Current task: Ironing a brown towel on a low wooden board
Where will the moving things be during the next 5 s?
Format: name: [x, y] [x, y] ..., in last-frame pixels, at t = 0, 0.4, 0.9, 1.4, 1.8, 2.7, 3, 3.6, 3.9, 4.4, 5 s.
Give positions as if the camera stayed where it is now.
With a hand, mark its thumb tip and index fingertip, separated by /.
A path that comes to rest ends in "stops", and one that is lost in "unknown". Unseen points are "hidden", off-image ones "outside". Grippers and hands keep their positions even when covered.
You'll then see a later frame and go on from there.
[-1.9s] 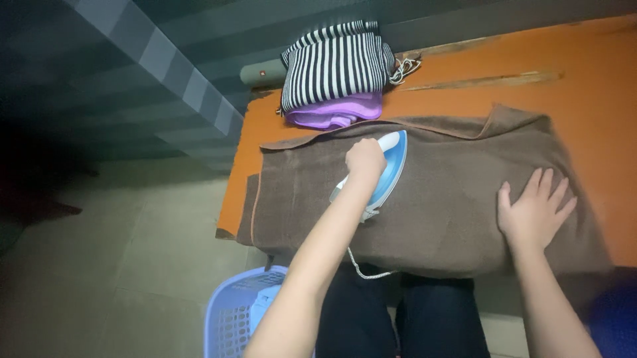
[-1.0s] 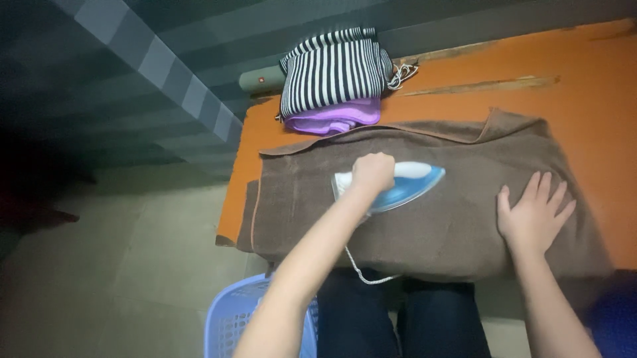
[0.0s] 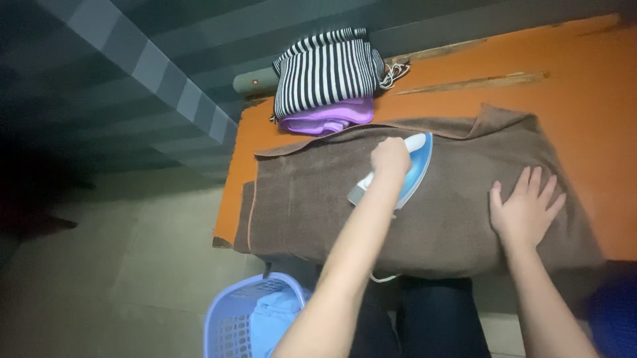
blue and white iron: [398, 175] [387, 177] [383, 180] [377, 181] [373, 192] [258, 289] [300, 299] [379, 243] [358, 234] [296, 231] [267, 233]
left hand: [399, 161]/[397, 157] [386, 162]/[384, 160] [379, 170]/[378, 167] [376, 170]/[373, 168] [378, 178]/[383, 183] [248, 280]/[252, 279] [290, 290]/[296, 282] [364, 226]/[366, 217] [332, 213]/[339, 215] [264, 213]/[273, 211] [234, 218]/[241, 214]
right hand: [497, 187]/[531, 172] [495, 189]/[528, 174] [495, 190]/[528, 174] [494, 190]/[527, 175] [495, 190]/[529, 173] [504, 186]/[518, 191] [503, 185]/[517, 194] [500, 185]/[522, 170] stops

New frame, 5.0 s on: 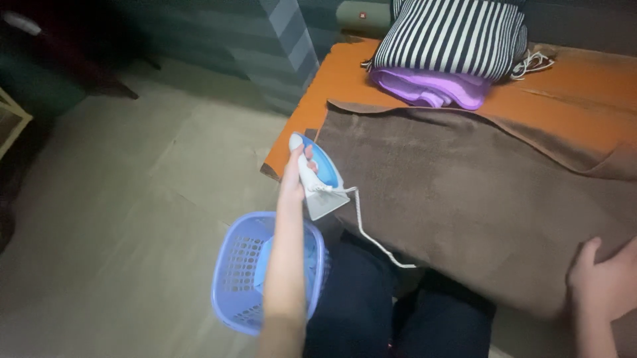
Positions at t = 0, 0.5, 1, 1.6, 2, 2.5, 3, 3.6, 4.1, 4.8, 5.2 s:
blue and white iron: [318, 176] [302, 185] [283, 223] [335, 187] [340, 163] [346, 144] [403, 202] [401, 207] [401, 207] [406, 203] [522, 241]
left hand: [301, 148]/[307, 147] [288, 170]/[295, 172] [270, 207]/[274, 207] [333, 163]/[341, 169] [343, 134]/[347, 146] [343, 113]/[348, 125] [405, 183]/[405, 192] [358, 164]/[343, 142] [355, 160]/[343, 138] [351, 156]/[343, 136] [350, 155]/[343, 136]
right hand: [606, 243]/outside [600, 244]/[636, 245] [603, 248]/outside [596, 245]/outside [601, 246]/outside [597, 245]/outside [592, 245]/outside [592, 249]/[636, 237] [531, 239]/[538, 230] [421, 177]/[414, 189] [575, 221]/[564, 227]

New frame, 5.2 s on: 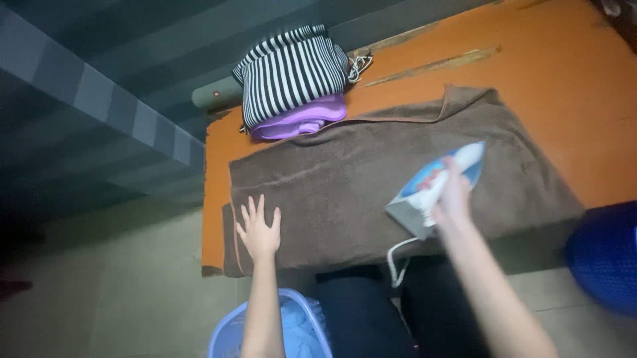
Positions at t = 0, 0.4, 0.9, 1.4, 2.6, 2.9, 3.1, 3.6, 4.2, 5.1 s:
blue and white iron: [438, 188] [493, 154] [371, 233] [441, 199] [511, 182] [513, 181] [502, 179] [439, 167] [385, 203] [391, 202]
brown towel: [390, 187] [390, 187] [390, 187] [390, 187] [390, 187] [390, 187] [390, 187] [390, 187] [390, 187] [411, 189]
right hand: [444, 158]/[442, 166] [511, 121]/[503, 128] [368, 209]/[365, 222] [455, 171]/[445, 179] [541, 156]/[528, 162] [545, 153]/[531, 157] [527, 147]/[517, 149] [443, 132]/[438, 139] [371, 175]/[375, 193] [481, 118]/[479, 106]

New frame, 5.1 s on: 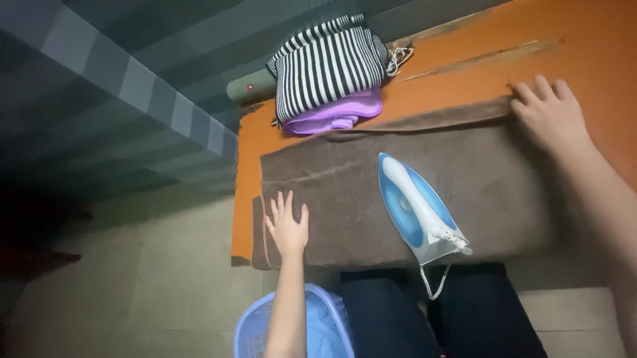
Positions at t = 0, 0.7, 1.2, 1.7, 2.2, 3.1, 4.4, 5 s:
left hand: [305, 208]/[290, 194] [303, 208]/[288, 194] [303, 206]/[288, 193] [303, 205]/[288, 192] [303, 205]/[288, 192] [303, 204]/[289, 192] [344, 131]/[346, 127] [340, 123]/[341, 118]
right hand: [523, 116]/[522, 102] [537, 157]/[545, 149] [562, 175]/[569, 162] [514, 172]/[518, 152] [497, 166]/[503, 163] [506, 213]/[510, 202] [510, 189]/[522, 167] [505, 185]/[517, 168]

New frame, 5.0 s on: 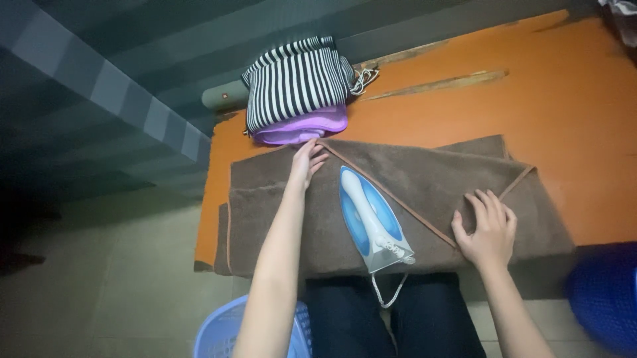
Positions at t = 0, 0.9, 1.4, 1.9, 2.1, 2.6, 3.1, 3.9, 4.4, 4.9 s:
left hand: [312, 142]/[314, 137] [294, 190]/[283, 176] [281, 212]/[267, 197] [279, 212]/[266, 197] [279, 212]/[266, 198] [279, 211]/[266, 198] [278, 210]/[268, 198] [277, 213]/[265, 199] stops
right hand: [456, 212]/[467, 197] [459, 217]/[469, 202] [460, 223]/[470, 206] [456, 262]/[456, 242] [459, 256]/[458, 245] [464, 234]/[464, 227] [450, 163]/[449, 152] [484, 142]/[491, 143] [481, 126]/[487, 125] [523, 170]/[526, 160]

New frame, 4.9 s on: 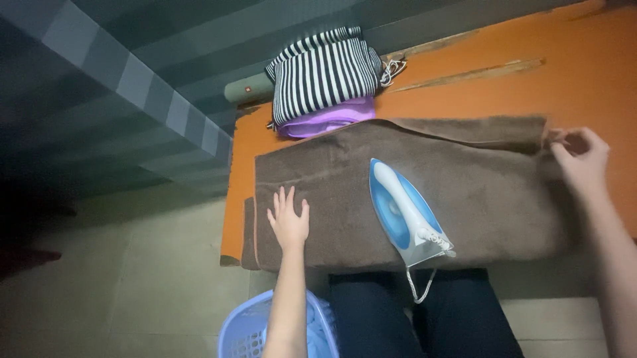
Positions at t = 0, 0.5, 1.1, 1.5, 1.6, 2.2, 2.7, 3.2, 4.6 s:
blue and white iron: [405, 212] [405, 212] [405, 212] [405, 212] [405, 212] [405, 212] [405, 212] [405, 212] [377, 209]
brown towel: [430, 192] [428, 191] [422, 181] stops
right hand: [558, 147]/[561, 137] [518, 138]/[523, 132] [434, 147]/[440, 126] [435, 131]/[446, 114] [410, 144]/[412, 129] [421, 138]/[430, 114] [491, 154]/[511, 135] [408, 191]/[402, 197] [360, 189]/[370, 184]

